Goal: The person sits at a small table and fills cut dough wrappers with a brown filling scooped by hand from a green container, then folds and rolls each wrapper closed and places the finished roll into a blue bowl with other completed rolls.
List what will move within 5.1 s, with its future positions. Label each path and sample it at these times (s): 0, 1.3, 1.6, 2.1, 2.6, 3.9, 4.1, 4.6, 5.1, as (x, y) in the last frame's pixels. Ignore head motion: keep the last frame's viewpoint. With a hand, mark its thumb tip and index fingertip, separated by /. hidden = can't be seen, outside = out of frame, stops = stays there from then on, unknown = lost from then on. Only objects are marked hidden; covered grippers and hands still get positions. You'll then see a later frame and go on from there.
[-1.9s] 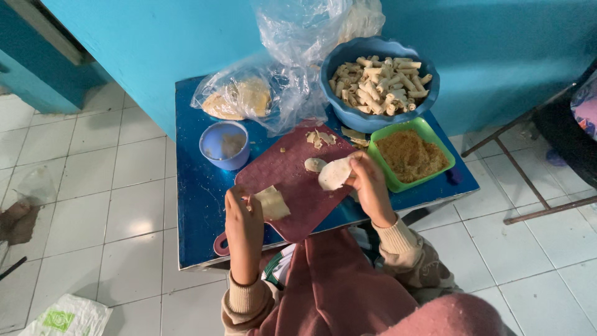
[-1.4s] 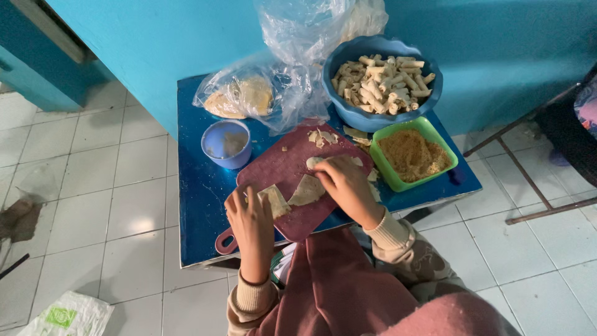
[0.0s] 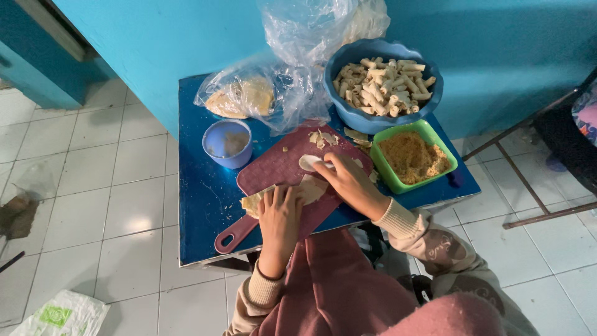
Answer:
white plastic spoon: (314, 164) (329, 162) stops
left hand: (301, 200)/(296, 189) (299, 199)/(277, 181) (299, 198)/(280, 183) (290, 203)/(283, 194) (291, 203)/(286, 197) (304, 199)/(302, 197) (309, 200)/(300, 193) (311, 200)/(302, 195) (303, 202)/(299, 199)
right hand: (330, 176)/(315, 163) (384, 153)/(387, 151) (405, 168)/(413, 171) (403, 160)/(404, 163) (334, 179)/(336, 179) (322, 191)/(327, 187) (321, 192)/(325, 186) (320, 199)/(316, 191) (315, 210)/(313, 198)

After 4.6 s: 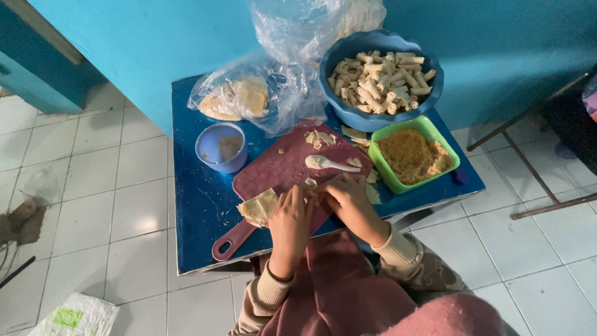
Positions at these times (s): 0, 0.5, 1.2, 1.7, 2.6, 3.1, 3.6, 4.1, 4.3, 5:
white plastic spoon: (328, 163) (328, 163) (328, 163) (328, 163) (328, 163) (328, 163) (328, 163) (321, 163) (320, 164) (316, 178)
pale dough wrapper: (311, 187) (309, 187) (304, 186) (305, 187) (303, 186) (306, 185) (384, 78) hidden hidden hidden
pale dough wrapper: hidden hidden hidden hidden hidden hidden hidden (273, 199) (282, 189) (313, 193)
left hand: (313, 197)/(303, 193) (305, 201)/(300, 197) (305, 189)/(303, 182) (305, 195)/(302, 183) (297, 199)/(295, 174) (264, 204)/(264, 183) (289, 220)/(277, 205) (274, 205)/(270, 206) (286, 194)/(279, 193) (299, 198)/(295, 191)
right hand: (322, 197)/(317, 188) (317, 207)/(315, 195) (318, 192)/(315, 185) (320, 198)/(313, 186) (319, 197)/(309, 178) (318, 186)/(315, 180) (383, 106)/(388, 81) (332, 168)/(328, 155) (334, 170)/(329, 161) (333, 187)/(317, 181)

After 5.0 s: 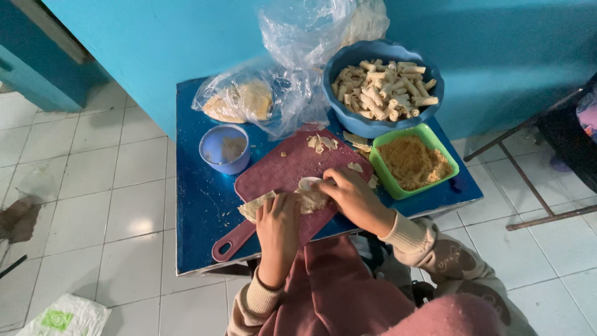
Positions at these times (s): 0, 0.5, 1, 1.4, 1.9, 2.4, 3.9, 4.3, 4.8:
white plastic spoon: (315, 183) (318, 170) (315, 174) (317, 175) (322, 166) (326, 171) stops
right hand: (332, 192)/(316, 186) (331, 187)/(321, 175) (331, 190)/(320, 179) (335, 186)/(322, 178) (336, 174)/(332, 168) (373, 155)/(378, 154) (389, 151)/(392, 153) (316, 194)/(316, 191) (309, 203)/(310, 195)

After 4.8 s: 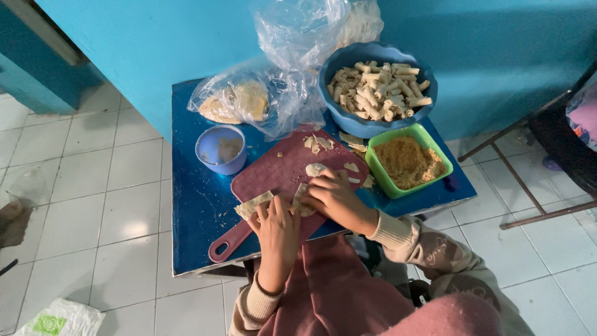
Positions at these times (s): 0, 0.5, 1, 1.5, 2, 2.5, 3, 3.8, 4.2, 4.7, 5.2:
pale dough wrapper: (303, 200) (308, 197) (310, 196) (305, 191) (304, 191) (304, 188) (304, 191) (303, 188) (302, 187) (298, 184) (299, 190)
left hand: (296, 208)/(285, 204) (299, 199)/(293, 192) (306, 202)/(300, 199) (306, 203)/(298, 199) (303, 205)/(301, 201) (304, 196)/(300, 193) (302, 205)/(302, 197) (297, 192)/(296, 179) (294, 196)/(295, 182) (289, 196)/(288, 177) (272, 217)/(270, 204)
right hand: (306, 204)/(307, 196) (319, 196)/(316, 187) (322, 196)/(326, 189) (317, 201)/(313, 194) (313, 213)/(313, 203) (313, 196)/(311, 190) (320, 202)/(313, 194) (317, 196)/(311, 185) (316, 195)/(311, 186) (313, 192)/(306, 180) (305, 193)/(305, 188)

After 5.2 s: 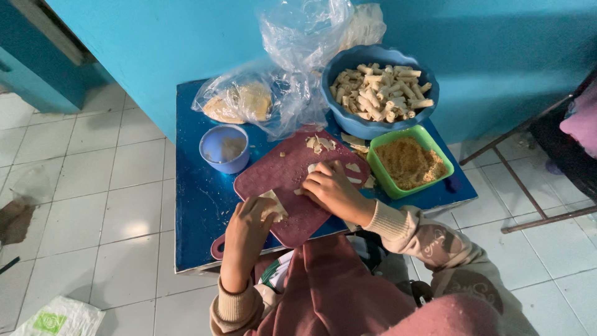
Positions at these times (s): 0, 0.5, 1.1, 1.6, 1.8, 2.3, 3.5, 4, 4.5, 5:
white plastic spoon: (313, 168) (313, 168) (313, 168) (321, 171) (319, 169) (316, 175) (321, 164) (332, 169) stops
pale dough wrapper: (300, 191) (350, 98) stops
pale dough wrapper: hidden (273, 205) (238, 186) (306, 192) (315, 191) stops
left hand: (273, 217)/(271, 205) (265, 201)/(261, 201) (230, 186)/(222, 183) (312, 187)/(304, 188) (307, 198)/(303, 188) (298, 202)/(298, 193) (293, 201)/(292, 189) (296, 200)/(289, 199) (301, 199)/(298, 188) (308, 203)/(306, 196)
right hand: (306, 194)/(306, 189) (349, 123)/(345, 103) (293, 230)/(278, 215) (336, 176)/(328, 162) (331, 178)/(326, 168) (336, 185)/(320, 179) (333, 176)/(328, 169) (390, 154)/(397, 152) (396, 172)/(393, 170) (393, 167)/(395, 168)

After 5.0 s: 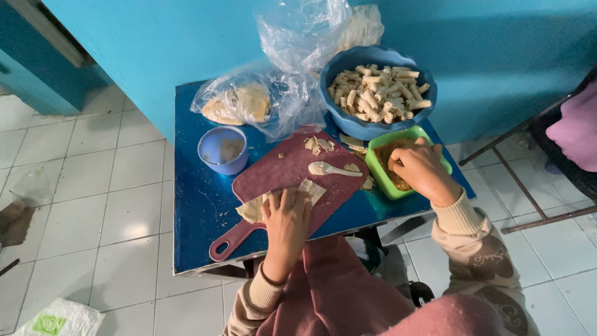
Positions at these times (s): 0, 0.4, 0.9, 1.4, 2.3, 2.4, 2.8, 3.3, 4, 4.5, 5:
left hand: (307, 204)/(305, 197) (314, 213)/(318, 203) (321, 216)/(322, 200) (318, 224)/(330, 203) (299, 217)/(296, 202) (301, 213)/(294, 203) (302, 210)/(297, 206) (313, 199)/(306, 200) (317, 210)/(322, 199) (321, 208)/(320, 201) (322, 208)/(320, 200)
right hand: (392, 167)/(395, 169) (396, 162)/(397, 163) (395, 161)/(397, 163) (392, 154)/(393, 157) (316, 208)/(314, 199) (317, 209)/(313, 199) (319, 206)/(318, 195) (332, 200)/(336, 193) (330, 196)/(328, 185) (334, 199)/(339, 191) (328, 194)/(330, 188)

